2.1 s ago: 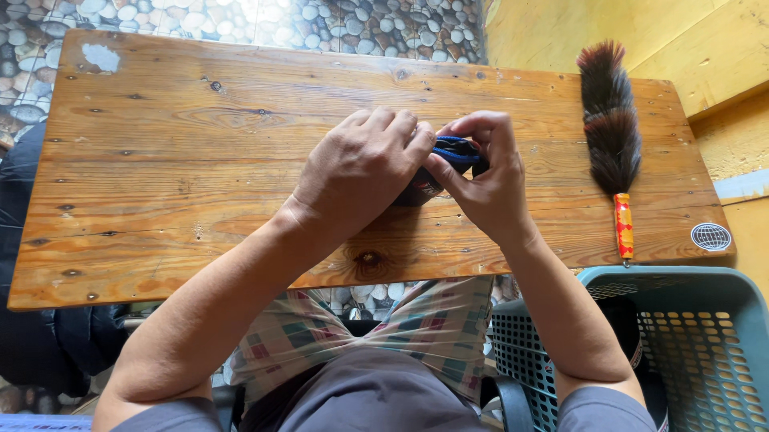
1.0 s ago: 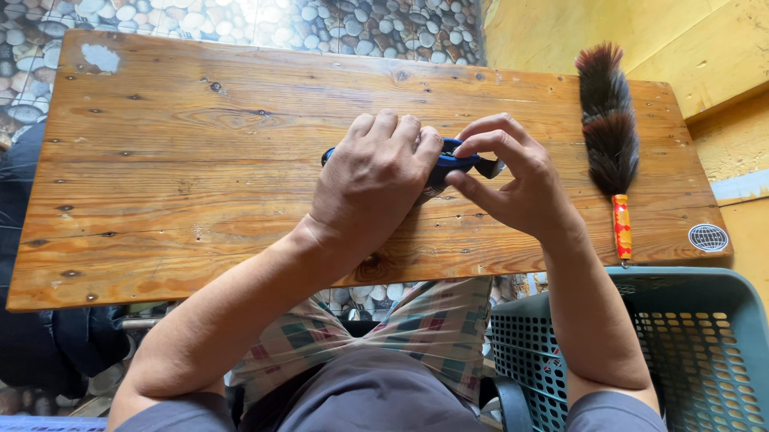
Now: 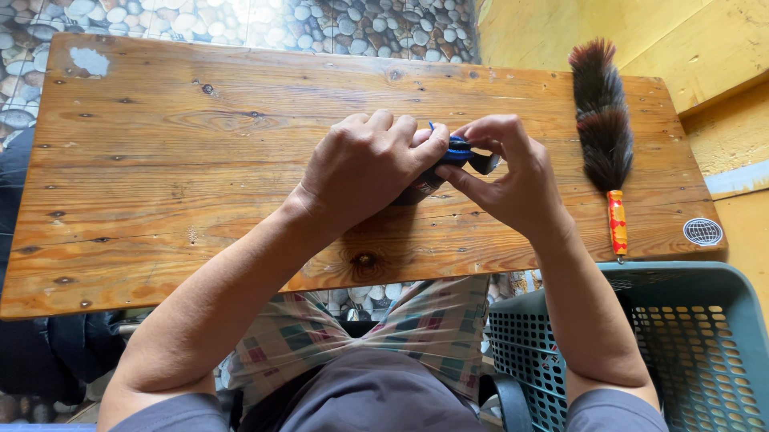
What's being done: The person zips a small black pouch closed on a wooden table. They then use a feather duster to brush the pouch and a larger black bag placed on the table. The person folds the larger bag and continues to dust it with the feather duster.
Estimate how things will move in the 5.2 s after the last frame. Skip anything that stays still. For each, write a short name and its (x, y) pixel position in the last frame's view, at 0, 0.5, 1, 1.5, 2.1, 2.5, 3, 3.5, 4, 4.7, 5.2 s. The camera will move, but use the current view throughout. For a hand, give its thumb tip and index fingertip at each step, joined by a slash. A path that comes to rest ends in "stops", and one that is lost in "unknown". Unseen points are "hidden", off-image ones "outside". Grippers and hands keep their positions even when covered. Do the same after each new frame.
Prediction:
small black zip pouch: (418, 168) (418, 164) (419, 168) (418, 169) (414, 149) (413, 149) (408, 151) (408, 149) (407, 148) (422, 135) (409, 128)
feather duster with orange handle: (606, 145) (606, 145) (606, 145) (606, 145) (606, 145) (606, 145) (600, 132) (523, 137) (498, 138) (541, 76) (441, 175)
left hand: (422, 138)/(431, 133) (425, 136)/(435, 136) (422, 127)/(436, 131) (452, 141)/(456, 122) (415, 168)/(397, 124) (390, 151)/(365, 100) (379, 152)/(345, 123) (360, 139)/(350, 135) (386, 157)/(347, 134) (384, 159)/(361, 106) (349, 165)/(377, 140)
right hand: (441, 173)/(470, 136) (440, 171)/(452, 156) (436, 162)/(452, 146) (438, 155)/(446, 131) (458, 143)/(465, 107) (485, 139)/(487, 114) (601, 179)/(606, 186) (540, 228)/(547, 192) (531, 205)/(533, 186) (467, 152)/(478, 158) (499, 229)/(488, 204)

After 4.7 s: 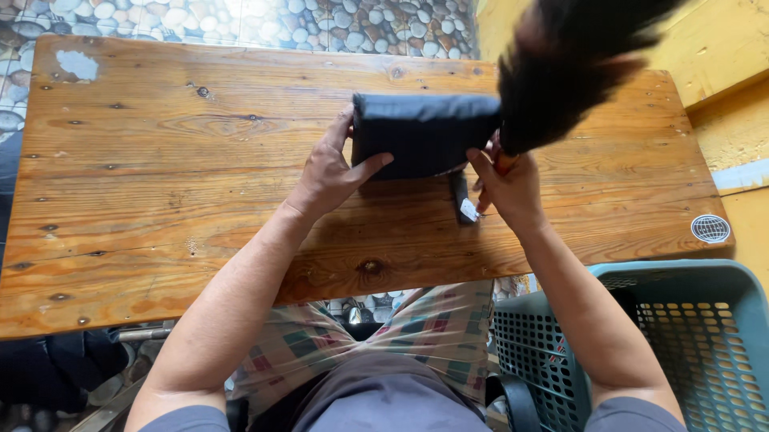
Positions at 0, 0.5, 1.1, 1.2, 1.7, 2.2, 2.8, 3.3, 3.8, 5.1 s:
small black zip pouch: (427, 136) (413, 129) (418, 124) (409, 130) (404, 126) (403, 133) (396, 122) (396, 156) (403, 149) (529, 209)
feather duster with orange handle: (559, 78) (451, 182) (440, 188) (496, 137) (445, 165) (473, 73) (482, 89) (470, 181) (617, 127) (637, 232)
left hand: (388, 162)/(364, 107) (352, 167)/(380, 142) (381, 187)/(372, 142) (382, 180)/(375, 144) (376, 149)/(344, 116) (378, 152)/(352, 110) (371, 154)/(343, 85) (351, 173)/(380, 147) (361, 168)/(395, 142) (483, 184)/(469, 191)
right hand: (473, 153)/(484, 159) (508, 232)/(496, 206) (494, 236)/(482, 204) (531, 211)/(525, 180) (506, 229)/(494, 198) (458, 140)/(469, 141) (536, 157)/(537, 168) (537, 225)/(527, 210) (623, 177)/(634, 173) (612, 213)/(594, 187)

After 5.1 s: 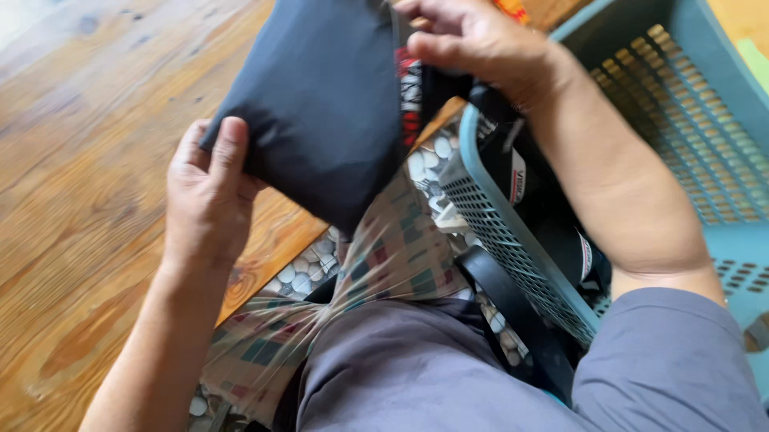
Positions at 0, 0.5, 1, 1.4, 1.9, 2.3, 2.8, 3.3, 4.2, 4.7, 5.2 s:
small black zip pouch: (322, 108) (583, 130) (513, 178) (506, 165) hidden hidden hidden hidden hidden hidden hidden
left hand: (233, 124)/(234, 138) (536, 137)/(509, 115) (533, 197)/(527, 179) (545, 196)/(532, 187) (357, 240)/(338, 219) (41, 281)/(13, 269) outside outside/(3, 376) outside/(45, 413) outside outside
right hand: (415, 43)/(394, 13) (630, 107)/(601, 67) (524, 175)/(529, 155) (510, 191)/(527, 131) (631, 80)/(630, 91) (242, 218)/(222, 183) outside outside outside outside outside

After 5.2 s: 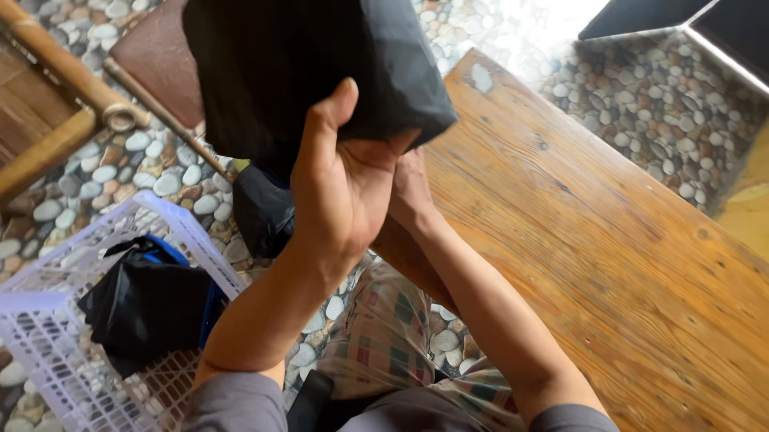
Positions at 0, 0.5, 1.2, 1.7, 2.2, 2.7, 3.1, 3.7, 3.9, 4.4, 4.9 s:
feather duster with orange handle: outside outside outside outside outside (598, 312) (709, 322) outside outside outside outside
large folded black bag: (306, 72) (509, 137) (626, 280) (685, 288) (682, 290) (682, 290) (682, 290) (682, 290) (682, 290) (667, 284) (724, 300)
left hand: (346, 89)/(377, 70) (429, 169)/(392, 38) (586, 287)/(585, 279) (536, 192)/(520, 146) (498, 159)/(488, 129) (514, 155)/(505, 134) (506, 161)/(496, 129) (493, 155)/(490, 124) (509, 154)/(529, 110) (568, 177)/(576, 160) (613, 228)/(618, 224)
right hand: (377, 150)/(387, 117) (707, 140)/(744, 111) (713, 418)/(763, 370) outside outside (601, 422)/(608, 370) (700, 421)/(715, 379) outside outside outside outside

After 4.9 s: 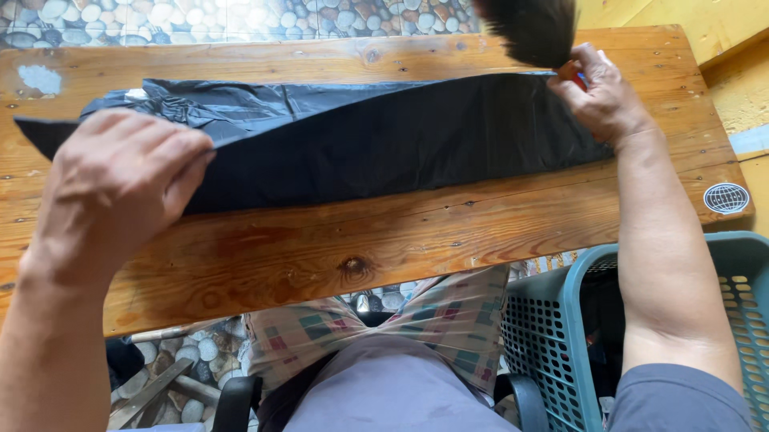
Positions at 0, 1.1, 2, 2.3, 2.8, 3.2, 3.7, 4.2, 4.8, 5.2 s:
feather duster with orange handle: (531, 18) (572, 81) (407, 156) (268, 215) (577, 150) (454, 158) (440, 172) (446, 165) (429, 165) (360, 191)
large folded black bag: (348, 138) (369, 156) (330, 146) (330, 146) (330, 146) (330, 146) (330, 146) (374, 149) (363, 153) (376, 149)
left hand: (212, 154)/(209, 148) (275, 212)/(251, 143) (211, 154)/(170, 112) (190, 149)/(140, 111) (204, 151)/(155, 104) (196, 164)/(152, 115) (245, 130)/(256, 56) (249, 121)/(238, 98) (277, 269)/(236, 215) (273, 269)/(238, 219)
right hand: (555, 83)/(560, 70) (565, 156)/(582, 149) (451, 244)/(460, 200) (361, 304)/(352, 247) (548, 215)/(548, 224) (466, 242)/(470, 218) (464, 256)/(454, 248) (473, 254)/(470, 223) (448, 267)/(452, 239) (389, 294)/(393, 242)

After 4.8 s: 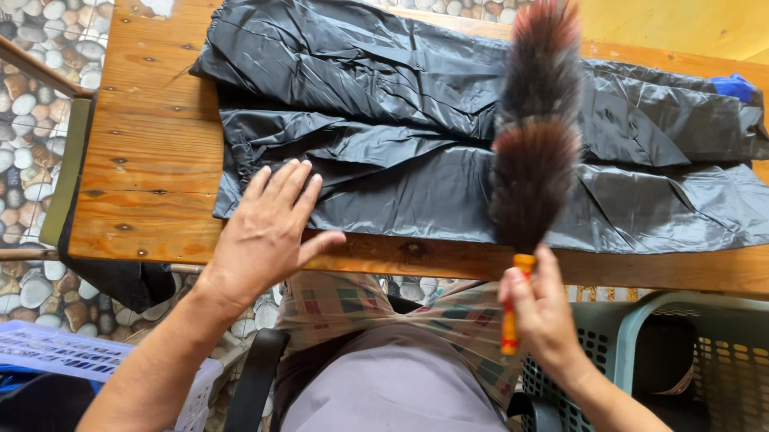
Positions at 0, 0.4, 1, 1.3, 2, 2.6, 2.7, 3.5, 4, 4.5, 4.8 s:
feather duster with orange handle: (533, 168) (460, 179) (629, 212) (595, 214) (698, 226) (681, 214) (670, 212) (491, 191) (457, 194) (633, 209) (476, 231)
left hand: (345, 239)/(318, 176) (338, 237)/(317, 180) (344, 195)/(335, 149) (401, 99)/(398, 50) (430, 74)/(428, 52) (415, 245)/(410, 173) (400, 253)/(385, 172) (362, 242)/(357, 182) (367, 142)/(347, 100) (394, 40)/(390, 12) (418, 47)/(427, 11)
right hand: (513, 276)/(519, 248) (447, 289)/(459, 237) (586, 302)/(596, 280) (578, 306)/(581, 293) (652, 309)/(654, 302) (644, 308)/(650, 280) (623, 301)/(638, 281) (516, 293)/(525, 250) (496, 306)/(501, 254) (620, 295)/(622, 275) (515, 346)/(514, 293)

